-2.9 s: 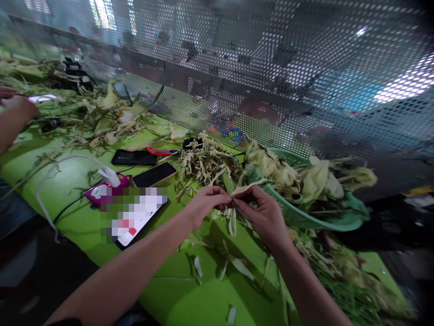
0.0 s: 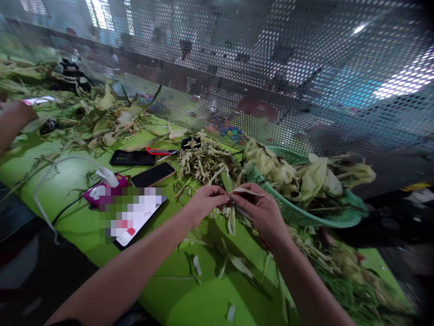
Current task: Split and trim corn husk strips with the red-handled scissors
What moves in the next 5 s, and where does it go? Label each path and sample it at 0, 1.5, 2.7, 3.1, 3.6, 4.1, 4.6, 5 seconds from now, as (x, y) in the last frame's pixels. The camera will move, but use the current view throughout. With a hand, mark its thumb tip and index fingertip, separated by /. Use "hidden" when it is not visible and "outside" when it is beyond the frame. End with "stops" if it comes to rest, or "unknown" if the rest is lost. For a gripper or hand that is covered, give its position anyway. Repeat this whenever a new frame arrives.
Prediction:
left hand: (233, 198)/(230, 201) (228, 195)/(226, 199) (224, 196)/(224, 196) (228, 191)/(224, 197) (231, 192)/(226, 196) stops
right hand: (234, 195)/(235, 196) (233, 200)/(231, 199) (233, 198)/(229, 198) (231, 200)/(229, 200) (232, 197)/(233, 199) (230, 199)/(229, 200) (230, 201)/(227, 202) (232, 201)/(231, 201)

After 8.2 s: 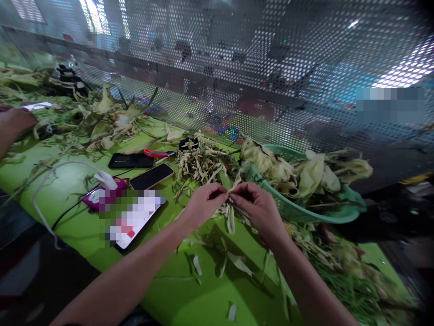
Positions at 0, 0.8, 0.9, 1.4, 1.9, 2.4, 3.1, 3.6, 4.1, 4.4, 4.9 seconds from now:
scissors with red and yellow handles: (282, 229) (282, 229) (282, 229) (282, 229) (259, 222) (275, 226) (265, 238) (263, 241) (268, 236) (269, 227) (291, 242)
thin pale corn husk strip: (229, 192) (228, 190) (228, 190) (230, 188) (228, 191) (227, 184) (230, 191) (231, 195) (231, 197) (231, 197) (235, 202)
left hand: (229, 196)/(230, 198) (226, 193)/(225, 195) (225, 193)/(224, 194) (227, 192)/(225, 195) (226, 191)/(224, 194) (225, 188)/(223, 190) (230, 194)/(228, 195) (233, 199)/(230, 201) (233, 198)/(230, 200) (234, 198)/(230, 200) (237, 203)/(233, 203)
right hand: (231, 194)/(232, 194) (230, 193)/(231, 192) (230, 193)/(230, 193) (245, 194)/(242, 192) (283, 241)/(272, 230) (284, 239)/(272, 216) (256, 237)/(246, 215) (252, 240)/(241, 220) (258, 234)/(252, 218) (279, 230)/(270, 216) (238, 208)/(235, 201)

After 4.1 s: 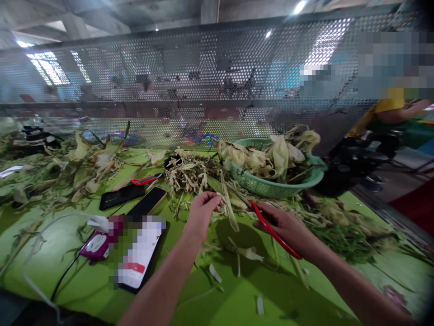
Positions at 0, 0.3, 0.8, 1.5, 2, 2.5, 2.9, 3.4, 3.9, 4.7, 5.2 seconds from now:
scissors with red and yellow handles: (263, 220) (263, 211) (258, 207) stops
thin pale corn husk strip: (221, 197) (221, 197) (226, 200) (228, 202) (226, 203) (232, 198) (238, 193) (240, 195) hidden hidden hidden
knotted corn husk piece with loose ends: (241, 251) (241, 251) (241, 251) (241, 251) (241, 251) (241, 251) (241, 255) (232, 206) (232, 202) stops
left hand: (223, 197)/(222, 200) (223, 197)/(222, 200) (227, 200)/(225, 201) (227, 201)/(225, 204) (226, 202)/(223, 203) (233, 222)/(233, 213) (231, 251)/(237, 250) (234, 213)/(231, 205) (238, 209)/(233, 200) (236, 204)/(232, 202) (236, 204)/(232, 205)
right hand: (255, 222)/(247, 210) (271, 212)/(260, 202) (230, 205)/(226, 199) (232, 202)/(229, 203) (230, 206)/(228, 205) (238, 197)/(237, 198) (243, 193)/(243, 194) (244, 197)/(245, 197) (238, 201)/(239, 204) (238, 203)/(239, 205) (239, 203)/(244, 209)

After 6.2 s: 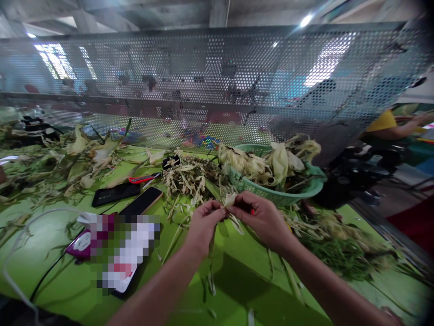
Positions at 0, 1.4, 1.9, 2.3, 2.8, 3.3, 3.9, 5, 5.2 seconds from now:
knotted corn husk piece with loose ends: (228, 205) (222, 201) (223, 202) (212, 197) (209, 196) (212, 196) (222, 202) (242, 219) (235, 214)
thin green husk strand: hidden hidden hidden hidden hidden hidden (302, 243) (253, 234) (246, 224)
left hand: (229, 211)/(225, 211) (223, 206)/(220, 205) (225, 207)/(222, 207) (213, 200)/(210, 199) (213, 200)/(207, 197) (216, 202)/(210, 198) (223, 208)/(217, 204) (242, 228)/(239, 223) (236, 220)/(232, 216)
right hand: (231, 206)/(231, 209) (231, 208)/(227, 209) (230, 209)/(228, 211) (251, 196)/(250, 193) (288, 227)/(285, 226) (315, 249)/(309, 240) (309, 247)/(301, 244) (251, 228)/(251, 229) (250, 222)/(249, 223)

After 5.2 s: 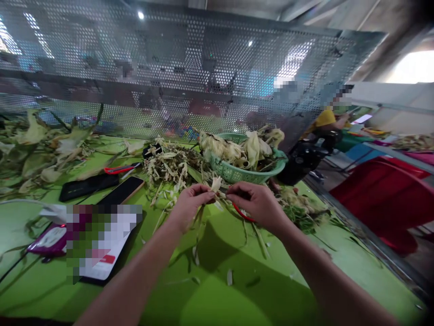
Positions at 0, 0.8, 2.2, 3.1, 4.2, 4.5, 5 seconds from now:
knotted corn husk piece with loose ends: (215, 188) (221, 193) (225, 197) (222, 199) (221, 197) (222, 205) (223, 194)
left hand: (216, 195)/(213, 192) (223, 200)/(219, 199) (226, 203)/(223, 205) (222, 205)/(220, 206) (217, 201)/(215, 201) (221, 213)/(221, 217) (222, 198)/(216, 199)
right hand: (229, 196)/(228, 197) (227, 201)/(227, 203) (227, 197)/(229, 202) (232, 203)/(227, 205) (227, 207)/(222, 211) (229, 206)/(225, 211) (226, 203)/(224, 206)

